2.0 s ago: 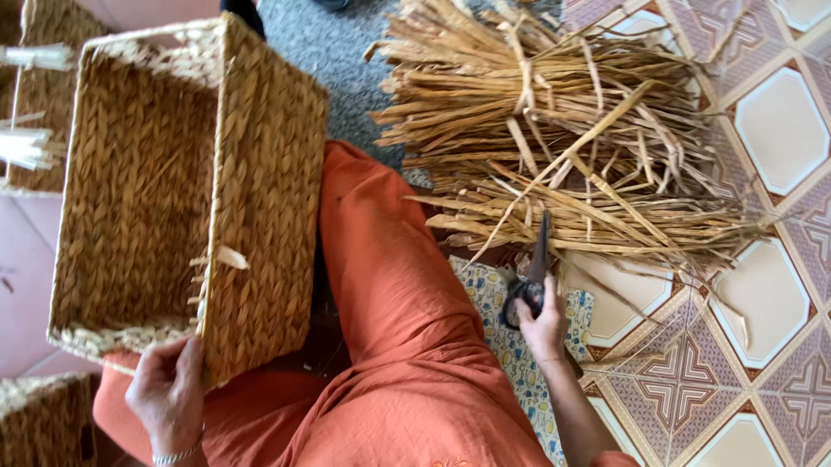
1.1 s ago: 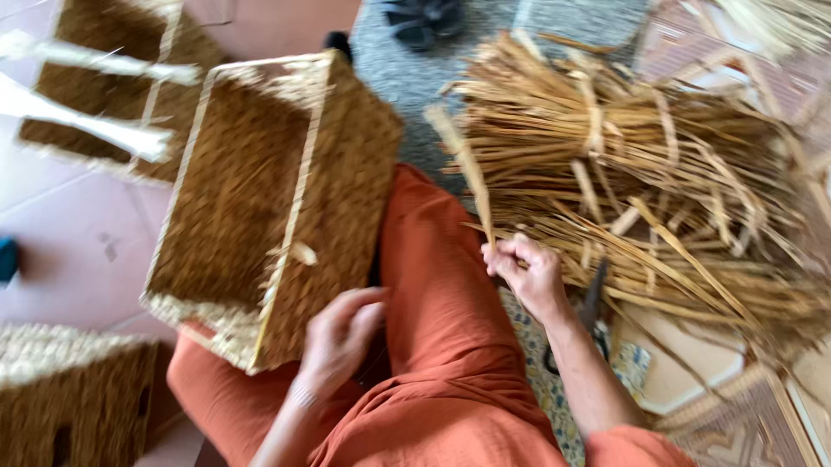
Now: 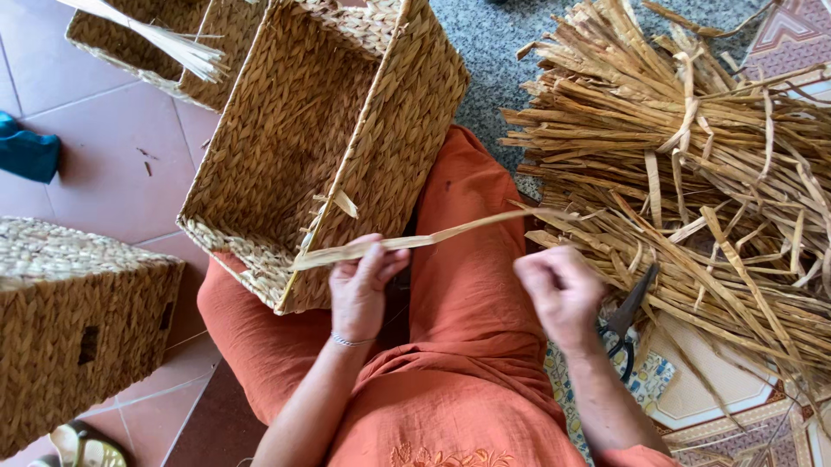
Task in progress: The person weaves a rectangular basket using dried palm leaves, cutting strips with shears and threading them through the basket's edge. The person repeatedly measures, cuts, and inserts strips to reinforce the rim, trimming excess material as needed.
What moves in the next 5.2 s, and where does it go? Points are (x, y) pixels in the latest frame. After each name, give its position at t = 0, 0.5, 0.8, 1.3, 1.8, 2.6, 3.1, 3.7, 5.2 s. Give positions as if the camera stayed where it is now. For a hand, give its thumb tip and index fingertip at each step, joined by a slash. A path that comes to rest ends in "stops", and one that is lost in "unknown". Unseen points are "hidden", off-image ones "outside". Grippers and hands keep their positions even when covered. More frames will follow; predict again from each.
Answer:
dried palm leaf strip: (431, 239) (487, 232) (509, 214) (535, 190) (528, 165) (505, 175) (505, 181) (492, 202) (488, 208)
left hand: (374, 246)/(379, 235) (381, 257)/(390, 249) (363, 295)/(369, 288) (408, 299)/(391, 266) (437, 263)/(441, 271) (444, 288)/(440, 292) (432, 298)/(431, 302) (415, 294)/(411, 297) (387, 299)/(384, 308)
right hand: (520, 255)/(522, 254) (470, 236)/(461, 232) (487, 222)/(481, 214) (486, 222)/(482, 222) (459, 246)/(450, 238) (500, 186)/(493, 183) (536, 138)/(528, 135) (569, 115)/(562, 108) unknown

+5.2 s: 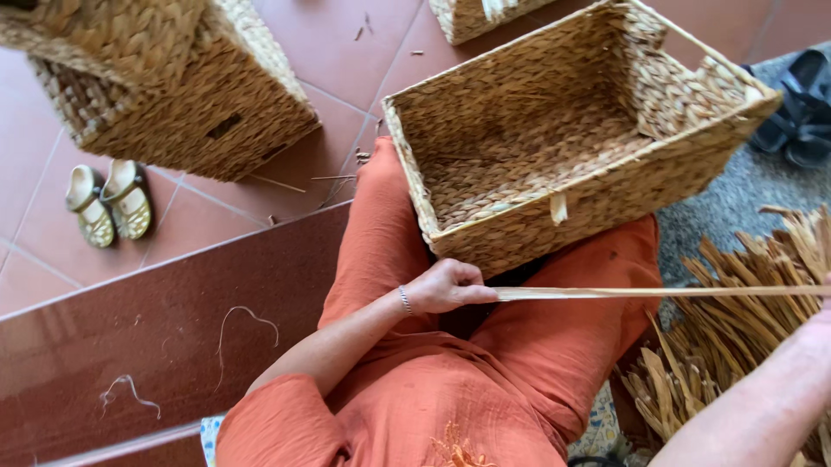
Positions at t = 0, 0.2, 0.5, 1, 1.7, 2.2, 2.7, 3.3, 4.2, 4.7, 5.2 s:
black-handled shears: outside outside outside (619, 454) (622, 451) outside (667, 417) (677, 402) (709, 444) stops
dried palm leaf strip: (649, 292) (673, 293) (661, 322) (619, 315) (629, 312) (631, 311) (631, 311) (635, 311) (600, 324) (622, 269) (606, 243)
left hand: (494, 293)/(481, 296) (496, 293)/(484, 300) (497, 293)/(491, 297) (499, 282)/(492, 288) (511, 275)/(506, 284) (514, 270)/(509, 280) (517, 272)/(512, 281) (516, 273)/(512, 283) (535, 329)/(532, 333) (504, 320)/(498, 322) (493, 315)/(489, 314)

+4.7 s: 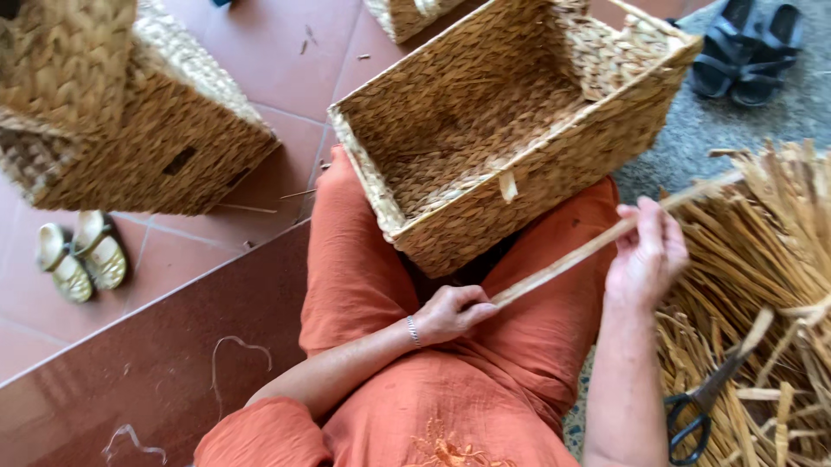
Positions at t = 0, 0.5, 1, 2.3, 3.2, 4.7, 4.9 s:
rectangular woven basket with unfinished rim: (506, 130) (506, 130) (518, 126) (524, 123) (516, 120) stops
dried palm leaf strip: (600, 243) (581, 219) hidden (597, 274) (596, 278) (524, 239) (519, 244)
left hand: (493, 309)/(488, 311) (481, 306)/(478, 305) (513, 219)/(525, 176) (509, 188)/(509, 179) (502, 183)/(502, 172) (500, 194)/(498, 187) (501, 199)/(494, 190)
right hand: (650, 207)/(645, 206) (668, 148)/(657, 148) (830, 199)/(821, 211) (522, 192)/(522, 202) (514, 186)/(514, 197) (516, 243)/(532, 252) (511, 248)/(524, 259)

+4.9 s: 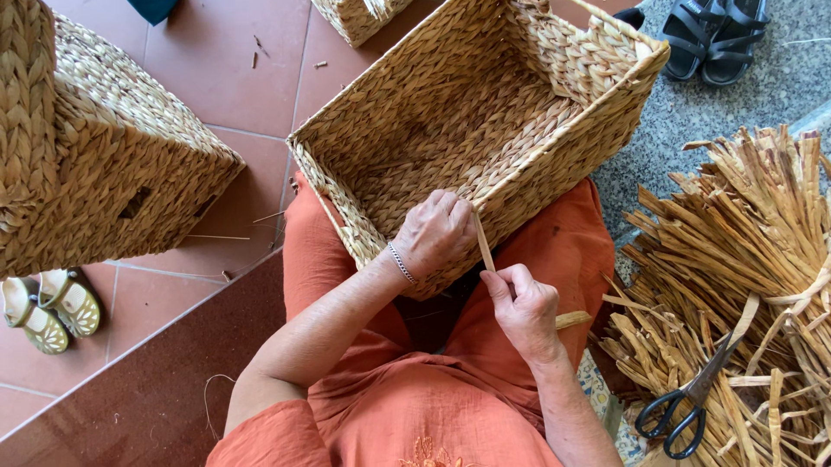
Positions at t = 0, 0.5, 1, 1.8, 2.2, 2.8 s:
dried palm leaf strip: (491, 267) (454, 274) (391, 193) (375, 145) (369, 141) (401, 139)
left hand: (470, 222)/(461, 215) (470, 238)/(463, 216) (424, 170)/(431, 181) (348, 132)/(348, 105) (329, 117)/(339, 130) (455, 208)/(461, 200)
right hand: (483, 273)/(497, 282) (454, 290)/(455, 290) (470, 213)/(468, 207) (473, 221)/(470, 198) (475, 218)/(474, 198) (477, 217)/(477, 197)

